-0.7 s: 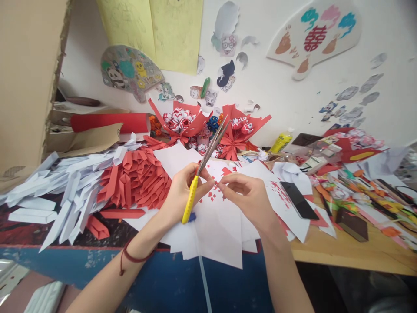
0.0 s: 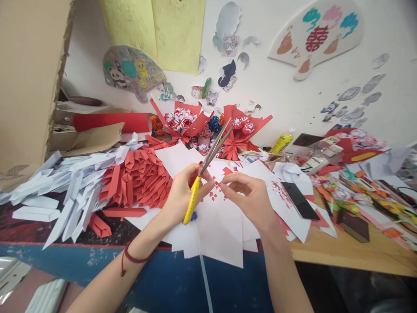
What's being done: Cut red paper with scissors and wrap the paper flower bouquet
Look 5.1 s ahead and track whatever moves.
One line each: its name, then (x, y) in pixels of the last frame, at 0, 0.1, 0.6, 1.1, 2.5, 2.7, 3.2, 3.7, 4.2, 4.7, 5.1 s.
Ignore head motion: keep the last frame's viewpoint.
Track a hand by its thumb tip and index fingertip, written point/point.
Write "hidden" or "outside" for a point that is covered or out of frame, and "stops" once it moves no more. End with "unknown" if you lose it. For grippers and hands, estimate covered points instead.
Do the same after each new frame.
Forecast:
scissors with yellow and red handles: (201, 172) (201, 172) (191, 170) (206, 174) (196, 178) (199, 182) (203, 181) (205, 182) (206, 182) (200, 167) (200, 154)
small notched red paper piece: (220, 182) (220, 182) (230, 174) (230, 178) (233, 179) (233, 176) (238, 175) (240, 175) (240, 175) (233, 175) (231, 176)
left hand: (220, 182)/(208, 180) (220, 182)/(208, 181) (209, 179)/(202, 178) (229, 184)/(220, 178) (204, 193)/(195, 179) (208, 198)/(194, 188) (212, 197)/(195, 188) (213, 197)/(196, 189) (213, 197)/(199, 190) (211, 173)/(199, 182) (207, 160)/(192, 157)
right hand: (220, 185)/(220, 186) (220, 185)/(220, 185) (236, 177)/(234, 177) (229, 185)/(226, 185) (243, 181)/(243, 179) (241, 178)/(244, 176) (235, 180)/(237, 174) (237, 179)/(239, 173) (238, 180)/(239, 174) (241, 178)/(240, 176) (242, 177)/(240, 176)

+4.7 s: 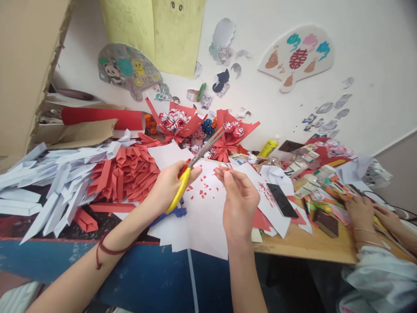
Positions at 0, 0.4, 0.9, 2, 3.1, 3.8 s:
scissors with yellow and red handles: (192, 163) (192, 152) (197, 159) (212, 163) (221, 184) (220, 181)
small notched red paper piece: (220, 170) (219, 172) (216, 173) (227, 187) (231, 204) hidden
left hand: (202, 169)/(190, 178) (198, 158)/(184, 155) (212, 173)/(206, 167) (216, 175)/(212, 172) (220, 186)/(213, 188) (217, 184)/(211, 186)
right hand: (227, 173)/(226, 172) (228, 173)/(227, 172) (213, 178)/(213, 177) (228, 185)/(228, 184) (235, 196)/(234, 197) (224, 206)/(214, 201)

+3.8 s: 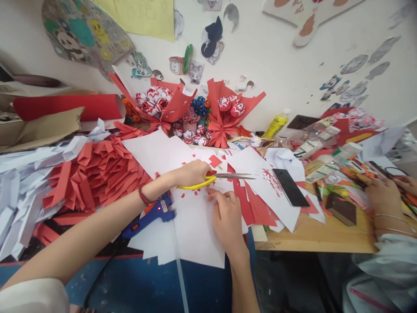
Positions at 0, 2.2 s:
scissors with yellow and red handles: (214, 175) (144, 55)
left hand: (211, 179)/(204, 182) (153, 95)/(155, 100)
right hand: (220, 204)/(207, 199) (205, 173)/(205, 176)

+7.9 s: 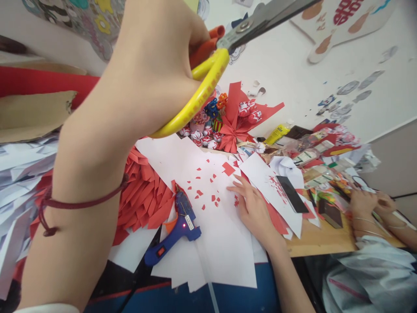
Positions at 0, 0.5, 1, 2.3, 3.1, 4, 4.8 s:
scissors with yellow and red handles: hidden hidden (236, 67) hidden (202, 98) (218, 105) (219, 112)
small red paper square: (228, 169) (228, 169) (228, 169) (228, 169) (228, 166) (267, 112) (257, 103)
right hand: (244, 200)/(235, 177) (255, 195)/(253, 190) (248, 202)/(245, 190) (264, 206)/(259, 205) (227, 168)/(232, 166) (270, 104)/(264, 105) (257, 111)/(251, 111)

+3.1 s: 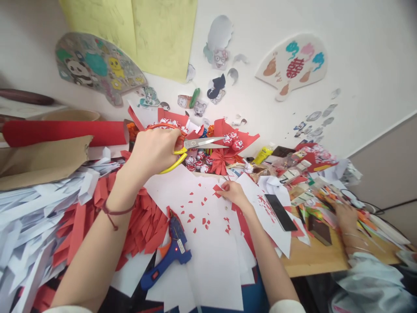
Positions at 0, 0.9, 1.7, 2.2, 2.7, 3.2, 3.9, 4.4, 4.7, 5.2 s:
scissors with yellow and red handles: (189, 144) (201, 149) (203, 153) (205, 154) (208, 157) (208, 159) (203, 156) (194, 143) (194, 142) (198, 152)
small red paper square: (218, 190) (233, 156) (226, 149) (229, 152) (232, 155) (231, 157) (220, 169) (218, 177) (217, 182) (216, 189)
small red paper strip: hidden hidden hidden hidden hidden hidden (191, 197) (191, 197) (191, 198) (219, 164)
left hand: (181, 150)/(175, 145) (205, 157)/(192, 155) (207, 161)/(195, 156) (210, 162)/(199, 156) (212, 166)/(200, 162) (208, 166)/(198, 164) (205, 164)/(190, 164) (200, 150)/(183, 156) (201, 149)/(183, 156) (203, 161)/(191, 158)
right hand: (217, 191)/(222, 189) (236, 150)/(234, 148) (228, 154)/(226, 152) (230, 159)/(228, 156) (231, 161)/(230, 160) (231, 162)/(229, 163) (223, 168)/(221, 167) (191, 200)/(191, 193) (189, 196)/(192, 195) (220, 165)/(221, 163)

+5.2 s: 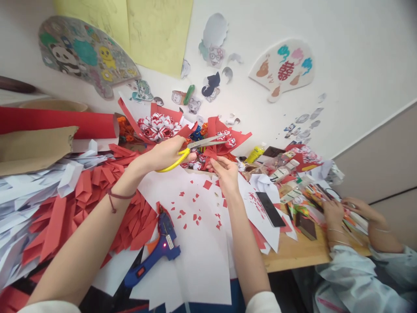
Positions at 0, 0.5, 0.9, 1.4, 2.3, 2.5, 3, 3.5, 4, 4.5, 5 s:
scissors with yellow and red handles: (191, 146) (195, 155) (197, 154) (197, 154) (206, 157) (210, 158) (215, 161) (198, 146) (199, 144) (197, 143) (195, 146)
small red paper strip: (211, 157) (220, 152) (218, 152) (218, 151) (221, 153) (223, 153) (225, 157) (217, 162) (209, 167) (206, 158) (223, 156)
left hand: (195, 155)/(183, 153) (199, 164)/(188, 158) (202, 163)/(192, 158) (201, 163)/(192, 156) (211, 163)/(197, 164) (215, 165)/(199, 166) (223, 168)/(205, 175) (208, 151)/(193, 159) (215, 158)/(209, 156) (215, 154)/(205, 152) (202, 158)/(189, 152)
right hand: (212, 159)/(214, 158) (219, 157)/(219, 156) (217, 158)/(219, 159) (218, 159)/(220, 158) (223, 157)/(224, 159) (225, 157)/(226, 158) (227, 157)/(227, 159) (220, 157)/(216, 161) (211, 170)/(212, 175) (206, 163)/(203, 161) (219, 159)/(217, 158)

